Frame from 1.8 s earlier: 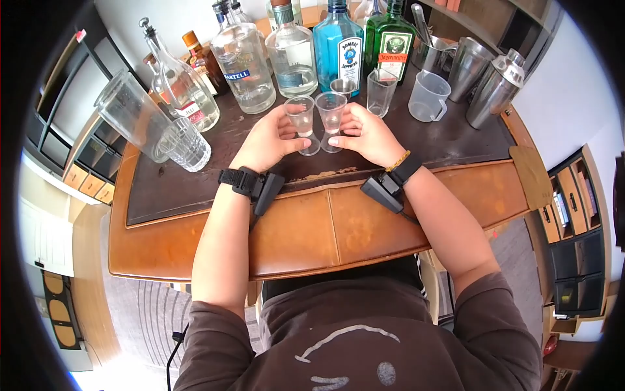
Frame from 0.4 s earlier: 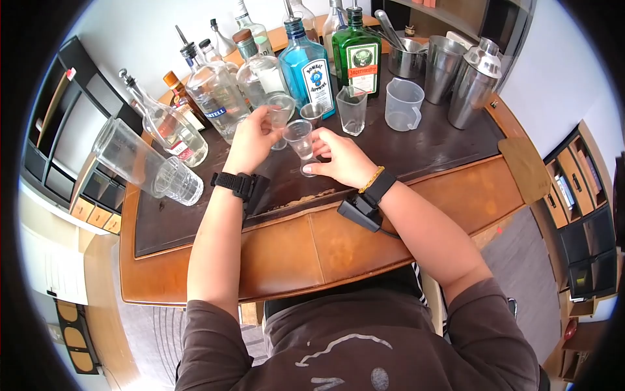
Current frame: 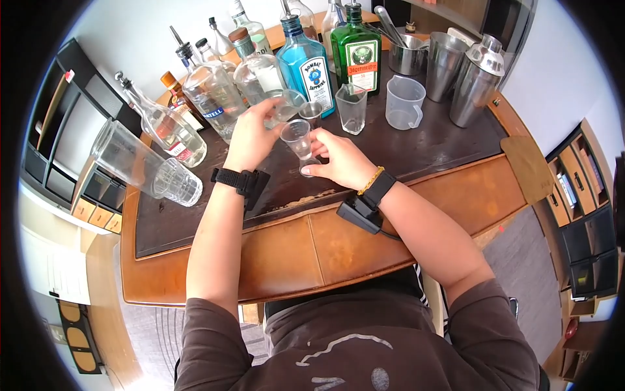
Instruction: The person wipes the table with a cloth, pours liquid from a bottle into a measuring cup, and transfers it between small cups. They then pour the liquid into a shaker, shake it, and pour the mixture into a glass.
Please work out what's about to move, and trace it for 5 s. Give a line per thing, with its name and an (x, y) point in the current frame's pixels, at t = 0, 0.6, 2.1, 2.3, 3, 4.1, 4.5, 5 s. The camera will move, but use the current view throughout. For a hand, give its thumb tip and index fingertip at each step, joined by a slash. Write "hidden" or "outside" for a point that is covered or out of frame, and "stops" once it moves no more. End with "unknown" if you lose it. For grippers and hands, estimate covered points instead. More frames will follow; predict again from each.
clear plastic jigger: (280, 111) (277, 110) (275, 105) (276, 105) (254, 118) (255, 149) stops
clear plastic jigger: (302, 148) (301, 148) (301, 148) (301, 148) (302, 147) (336, 110) stops
left hand: (285, 127)/(280, 101) (279, 123)/(284, 93) (274, 118)/(283, 88) (273, 118)/(282, 88) (266, 125)/(248, 102) (262, 154)/(252, 137) stops
right hand: (304, 172)/(308, 142) (304, 172)/(308, 141) (305, 171)/(308, 143) (304, 170)/(308, 144) (304, 170)/(307, 143) (333, 122)/(334, 101) (340, 115)/(338, 90) (344, 118)/(344, 86)

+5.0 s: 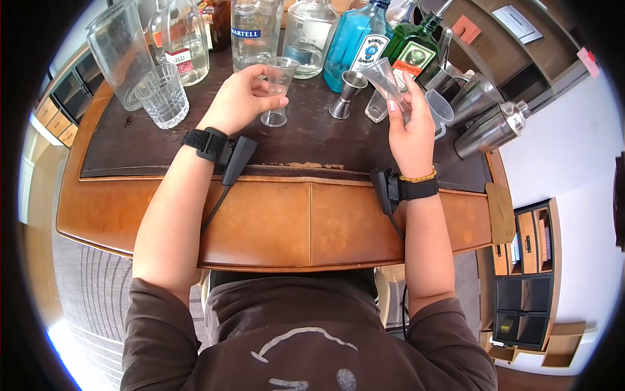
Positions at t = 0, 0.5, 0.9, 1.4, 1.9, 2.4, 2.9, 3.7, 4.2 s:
clear plastic jigger: (276, 92) (277, 93) (277, 93) (277, 93) (277, 93) (284, 77) outside outside outside
clear plastic jigger: (390, 90) (387, 91) (386, 91) (386, 91) (386, 91) (394, 78) outside outside outside
left hand: (284, 102)/(278, 78) (284, 101)/(279, 77) (283, 101)/(279, 76) (284, 101)/(279, 76) (285, 101)/(278, 78) (291, 87)/(284, 59) outside outside outside
right hand: (391, 103)/(406, 76) (390, 104)/(406, 77) (388, 104)/(406, 77) (388, 105)/(405, 77) (388, 105)/(404, 78) (395, 88)/(393, 71) outside outside outside

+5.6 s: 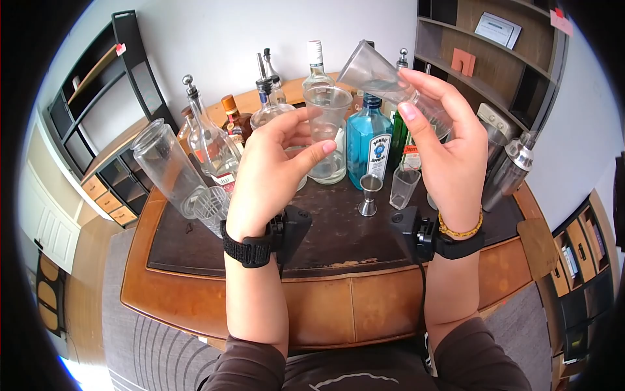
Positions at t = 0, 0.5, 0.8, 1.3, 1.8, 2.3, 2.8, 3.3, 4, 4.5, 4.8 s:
clear plastic jigger: (325, 128) (327, 134) (327, 134) (326, 136) (316, 127) (304, 116) (304, 107) (311, 111) stops
clear plastic jigger: (397, 89) (390, 95) (388, 98) (386, 98) (381, 92) (363, 103) stops
left hand: (331, 147)/(316, 114) (334, 150)/(319, 121) (333, 151)/(320, 129) (333, 152)/(319, 127) (320, 133)/(320, 106) (312, 109)/(316, 85) (299, 103)/(302, 82) (307, 105)/(309, 87) (317, 107)/(312, 86) (316, 108)/(314, 85) (310, 105)/(317, 84)
right hand: (404, 105)/(407, 75) (400, 111)/(399, 80) (398, 113)/(396, 82) (400, 114)/(394, 85) (386, 104)/(388, 80) (380, 105)/(353, 96) (383, 106)/(345, 95) (384, 106)/(364, 81) (384, 104)/(372, 73) stops

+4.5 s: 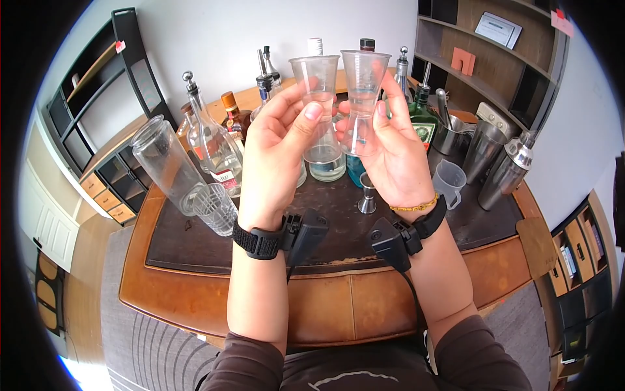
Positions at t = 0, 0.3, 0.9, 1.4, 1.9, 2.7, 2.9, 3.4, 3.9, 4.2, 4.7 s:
clear plastic jigger: (318, 108) (316, 108) (314, 108) (314, 107) (314, 108) (313, 106) (314, 106) (302, 109) (286, 172) (289, 187) (292, 194)
clear plastic jigger: (362, 103) (363, 103) (362, 103) (361, 105) (361, 105) (358, 106) (358, 106) (355, 108) (317, 163) (315, 184) (317, 189)
left hand: (318, 104)/(315, 82) (312, 100)/(318, 81) (308, 101)/(317, 81) (307, 101)/(316, 79) (306, 101)/(317, 80) (306, 102)/(316, 80) (306, 102)/(316, 81) (303, 110)/(298, 86) (295, 173)/(284, 156) (295, 192)/(286, 174) (296, 207)/(289, 186)
right hand: (384, 102)/(371, 71) (385, 101)/(371, 71) (384, 101)/(371, 72) (383, 102)/(370, 72) (379, 103)/(368, 73) (375, 104)/(366, 73) (380, 102)/(369, 73) (373, 108)/(359, 84) (316, 163)/(314, 145) (313, 189)/(319, 173) (321, 200)/(325, 177)

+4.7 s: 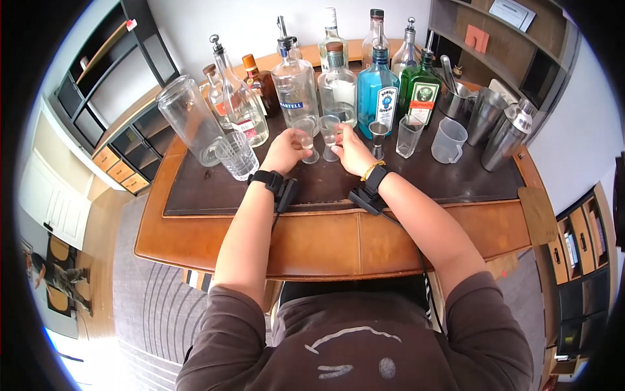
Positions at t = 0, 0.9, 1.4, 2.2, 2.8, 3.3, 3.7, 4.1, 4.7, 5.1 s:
steel jigger: (378, 140) (375, 140) (375, 139) (398, 121) (423, 112) (428, 113) (436, 117) (437, 119) (433, 122) (431, 124)
left hand: (310, 153)/(304, 135) (351, 193)/(359, 174) (351, 197)/(359, 177) (353, 198)/(360, 178) stops
right hand: (333, 148)/(337, 127) (373, 154)/(386, 143) (370, 147)/(375, 144) (391, 127)/(396, 121) (419, 115)/(418, 113) (428, 115)/(424, 108) (435, 119)/(434, 112) (435, 121)/(438, 114) (426, 126)/(436, 117) (426, 130)/(435, 120)

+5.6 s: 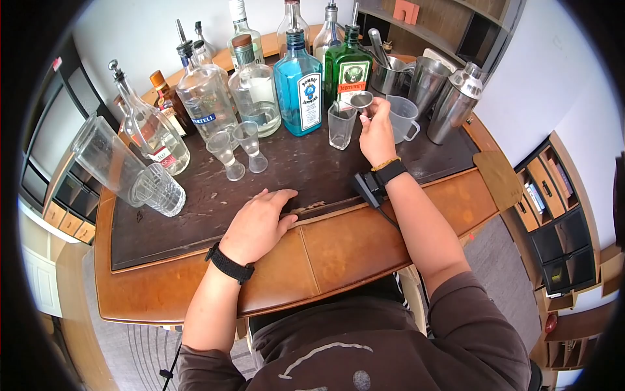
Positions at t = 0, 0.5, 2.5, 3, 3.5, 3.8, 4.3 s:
right hand: (363, 116)/(371, 102) (364, 116)/(370, 102) (366, 114)/(367, 97) (367, 114)/(365, 97) (367, 113)/(363, 95) (367, 114)/(361, 96) (365, 113)/(358, 97)

